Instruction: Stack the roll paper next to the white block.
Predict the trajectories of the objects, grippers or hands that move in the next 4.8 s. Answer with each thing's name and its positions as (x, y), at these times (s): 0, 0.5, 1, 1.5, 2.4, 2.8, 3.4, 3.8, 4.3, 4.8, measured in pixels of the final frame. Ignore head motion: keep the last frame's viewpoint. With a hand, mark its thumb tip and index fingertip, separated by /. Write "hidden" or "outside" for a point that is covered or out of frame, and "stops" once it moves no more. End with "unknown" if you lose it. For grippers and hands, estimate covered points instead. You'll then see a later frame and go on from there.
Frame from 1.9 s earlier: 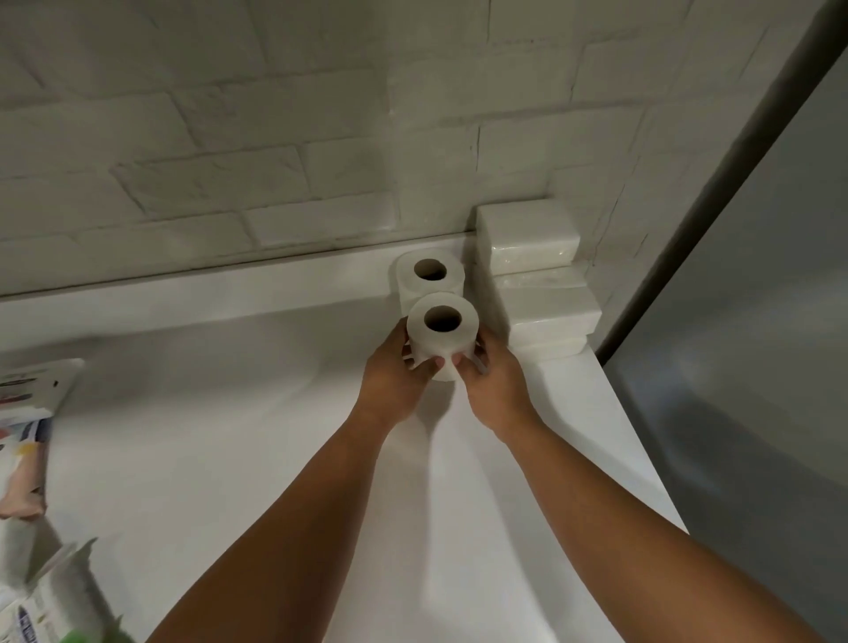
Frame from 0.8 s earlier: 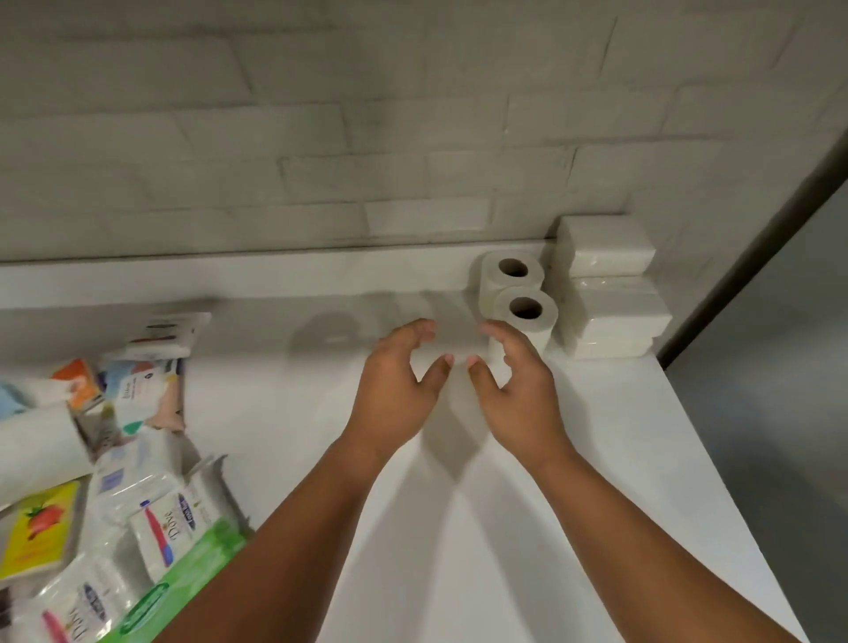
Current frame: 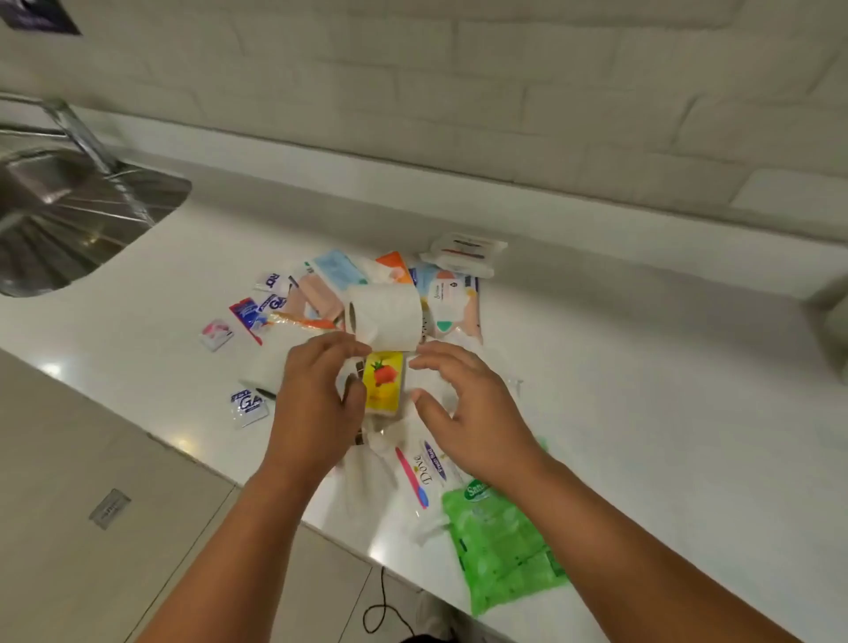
white toilet paper roll: (281, 353) (274, 363) (281, 355) (381, 338) outside outside outside stops
left hand: (352, 383)/(366, 353) (256, 400)/(244, 354) (260, 351)/(254, 330) (403, 384)/(375, 300) outside outside outside outside outside (663, 309)/(682, 281)
right hand: (418, 394)/(409, 364) (285, 408)/(301, 348) (283, 371)/(317, 322) (396, 333)/(406, 311) outside outside outside outside outside (734, 320)/(759, 269)

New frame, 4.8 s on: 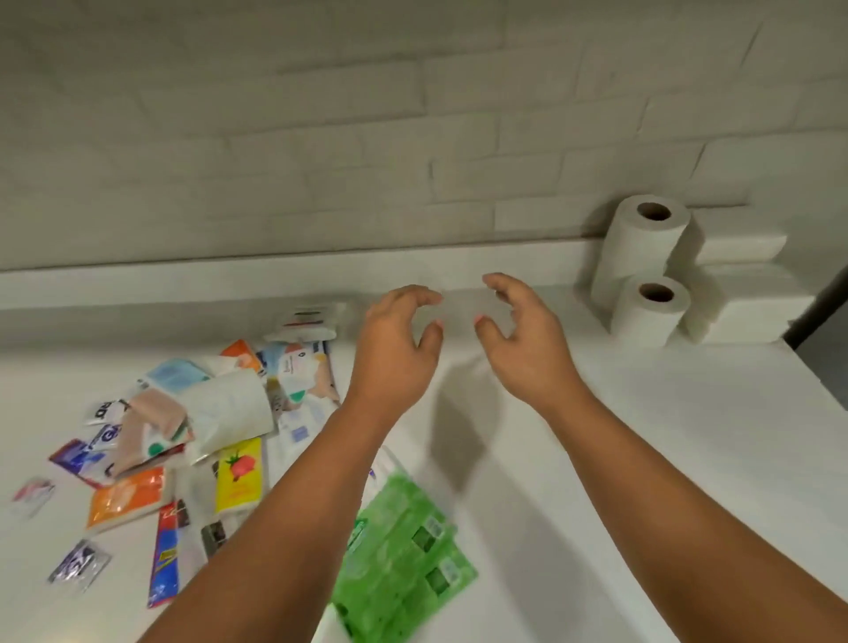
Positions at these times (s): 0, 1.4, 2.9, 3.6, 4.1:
white toilet paper roll: (228, 411) (246, 389) (666, 267) stops
left hand: (433, 326)/(438, 301) (189, 384)/(201, 407) (665, 285)/(643, 229) (670, 284)/(643, 233) (668, 288)/(649, 240)
right hand: (480, 319)/(484, 277) (238, 393)/(253, 358) (725, 226)/(683, 235) (720, 232)/(682, 244) (712, 241)/(674, 250)

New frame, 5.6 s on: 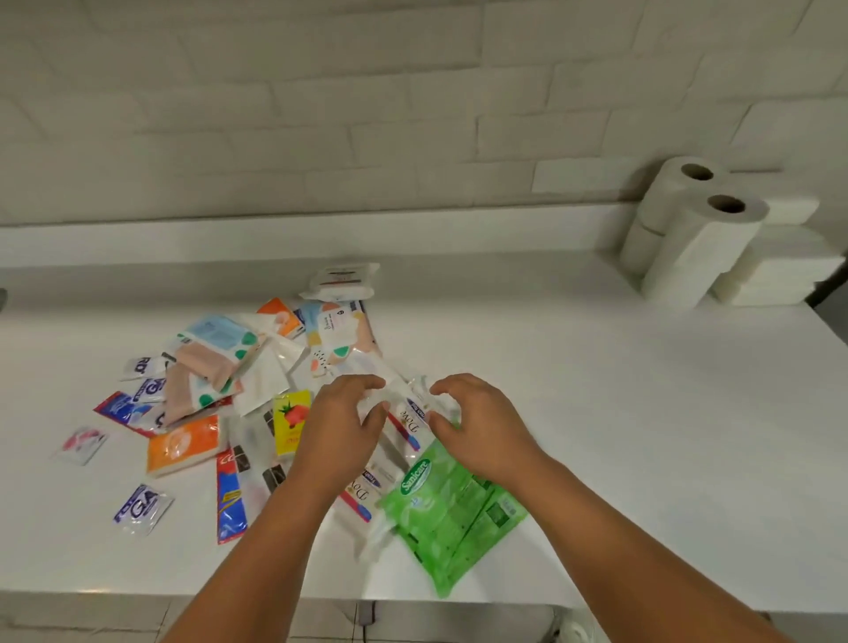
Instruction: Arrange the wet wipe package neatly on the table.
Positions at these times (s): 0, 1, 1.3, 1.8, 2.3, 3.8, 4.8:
white Dove wipes pack: (370, 371) (396, 352) (468, 322) (562, 323) (575, 292) (585, 265) (585, 265)
left hand: (384, 404)/(384, 382) (371, 323)/(373, 316) (430, 322)/(428, 317) (526, 321)/(526, 331) (548, 283)/(533, 273) (582, 321)/(556, 300) (355, 499)/(331, 451)
right hand: (430, 413)/(431, 386) (392, 364)/(401, 361) (484, 318)/(469, 321) (605, 319)/(582, 318) (610, 303)/(614, 271) (603, 332)/(614, 310) (358, 506)/(372, 465)

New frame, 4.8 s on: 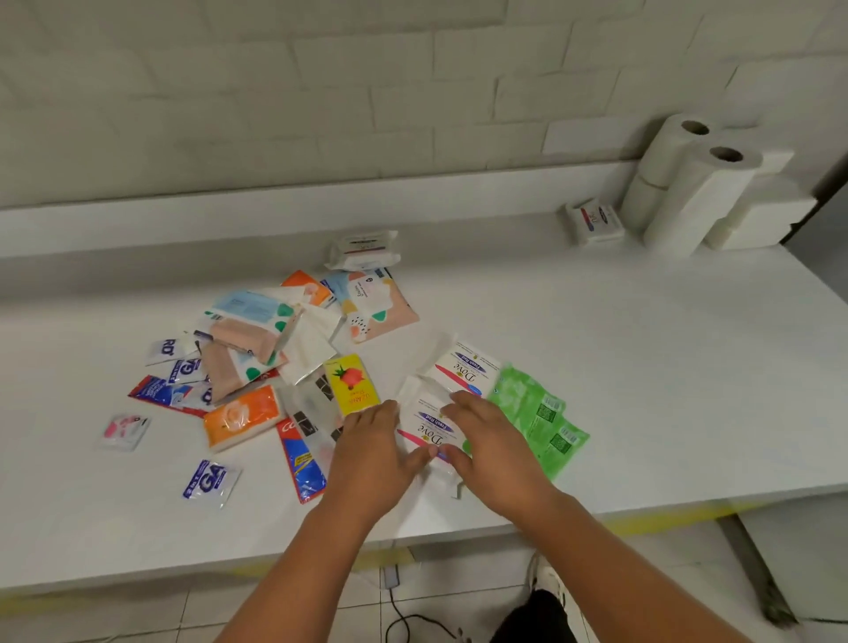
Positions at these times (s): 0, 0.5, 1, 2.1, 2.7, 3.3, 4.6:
white Dove wipes pack: (431, 427) (431, 426) (463, 335) (590, 202) (585, 215) (602, 205) (598, 207)
left hand: (437, 442)/(401, 404) (399, 391)/(395, 390) (457, 280)/(462, 291) (598, 203)/(601, 198) (597, 212)/(595, 216) (604, 203)/(596, 198) (448, 370)/(423, 348)
right hand: (439, 449)/(444, 412) (435, 467)/(444, 394) (480, 342)/(476, 319) (632, 200)/(618, 200) (627, 214)/(611, 210) (634, 213)/(633, 199) (468, 399)/(468, 358)

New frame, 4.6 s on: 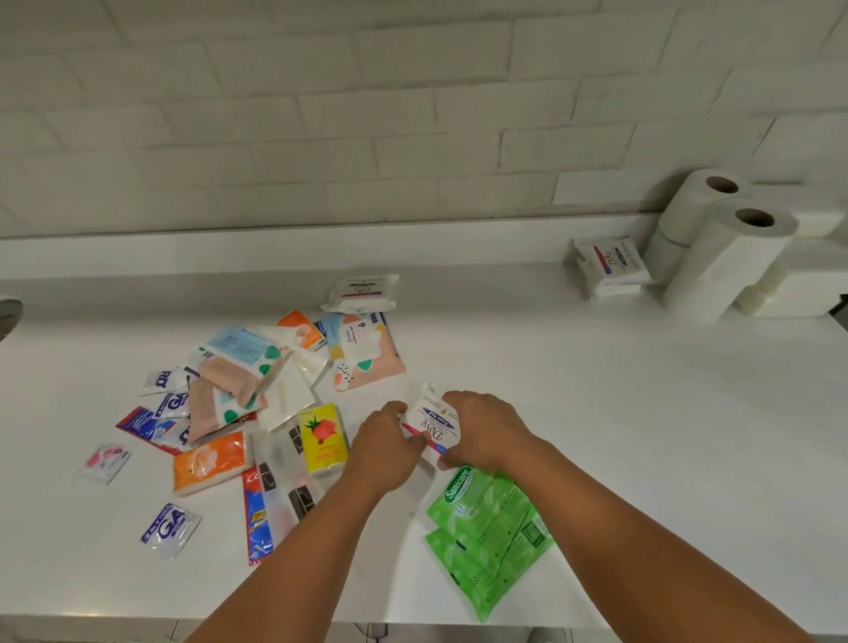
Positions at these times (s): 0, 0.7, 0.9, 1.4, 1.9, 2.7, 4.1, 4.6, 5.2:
white Dove wipes pack: (433, 420) (438, 378) (476, 354) (589, 332) (628, 332) (633, 317) (635, 333) stops
white Dove wipes pack: (362, 293) (362, 293) (362, 293) (362, 293) (362, 293) (362, 293) (366, 293) (367, 294) (413, 304)
left hand: (423, 433)/(402, 404) (432, 366)/(422, 346) (462, 334)/(452, 316) (583, 346)/(585, 335) (624, 340)/(625, 343) (629, 323)/(619, 336) (336, 316)/(333, 306) (341, 287)/(341, 302) (383, 281)/(367, 263)
right hand: (437, 469)/(446, 421) (445, 384)/(448, 360) (490, 353)/(487, 337) (612, 329)/(606, 315) (652, 330)/(644, 327) (654, 324)/(654, 311) (375, 309)/(386, 290) (381, 290)/(399, 284) (423, 302)/(429, 292)

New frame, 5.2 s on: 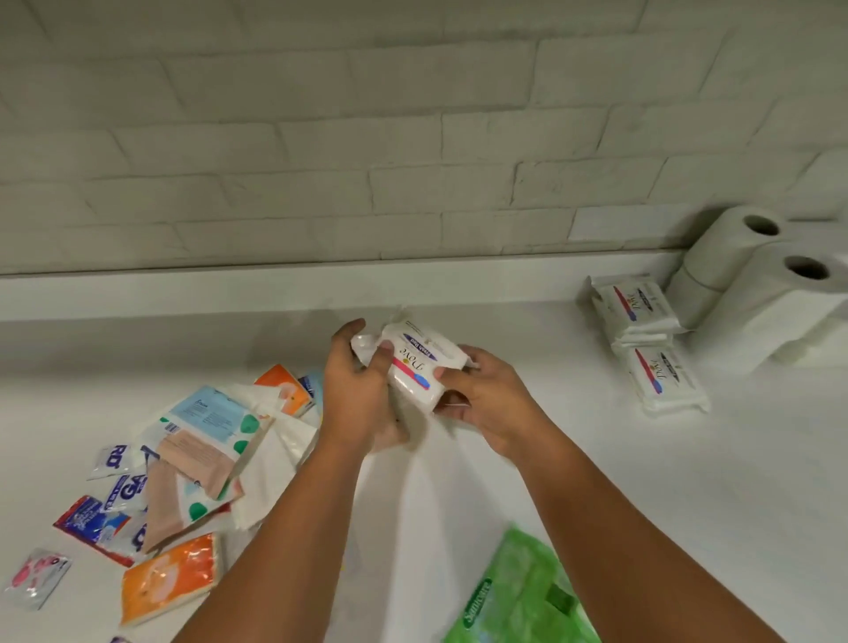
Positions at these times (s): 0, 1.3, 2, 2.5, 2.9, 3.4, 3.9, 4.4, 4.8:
white Dove wipes pack: (419, 362) (651, 367) (649, 361) (674, 360) stops
green Sanicare wipes pack: (517, 597) (517, 597) (517, 597) (517, 597) (517, 597) (524, 618) (541, 532) (563, 505) (550, 413)
left hand: (385, 344)/(366, 322) (662, 359)/(656, 367) (663, 365)/(671, 366) (659, 362)/(639, 343) (576, 468)/(576, 445) (514, 626)/(506, 558) (521, 588)/(535, 560) (520, 534)/(525, 513) (536, 432)/(544, 429)
right hand: (435, 372)/(440, 354) (710, 368)/(693, 373) (706, 365)/(683, 362) (704, 374)/(707, 350) (614, 504)/(606, 470) (554, 639)/(577, 581) (543, 579)/(514, 568) (599, 510)/(571, 494) (607, 448)/(580, 423)

